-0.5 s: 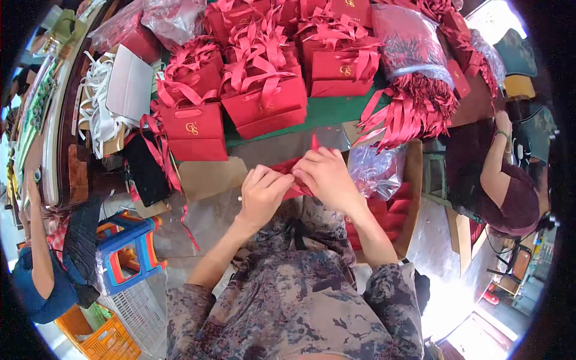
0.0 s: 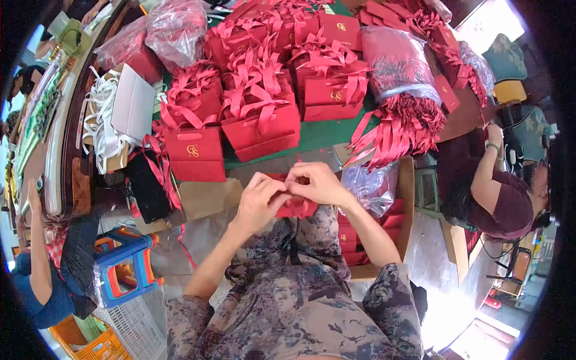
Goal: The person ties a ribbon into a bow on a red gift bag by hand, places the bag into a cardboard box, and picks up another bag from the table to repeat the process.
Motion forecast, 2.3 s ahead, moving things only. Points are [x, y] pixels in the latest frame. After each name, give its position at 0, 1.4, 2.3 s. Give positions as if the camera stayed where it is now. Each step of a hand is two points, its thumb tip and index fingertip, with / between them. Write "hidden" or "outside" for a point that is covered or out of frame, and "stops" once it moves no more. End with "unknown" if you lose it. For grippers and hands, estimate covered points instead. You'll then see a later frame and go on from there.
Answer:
red gift bag with ribbon handles: [292, 200] [299, 200] [297, 219]
left hand: [290, 199]/[284, 192] [297, 184]/[280, 162] [282, 220]/[283, 198]
right hand: [289, 190]/[290, 187] [308, 162]/[302, 162] [318, 155]/[314, 154]

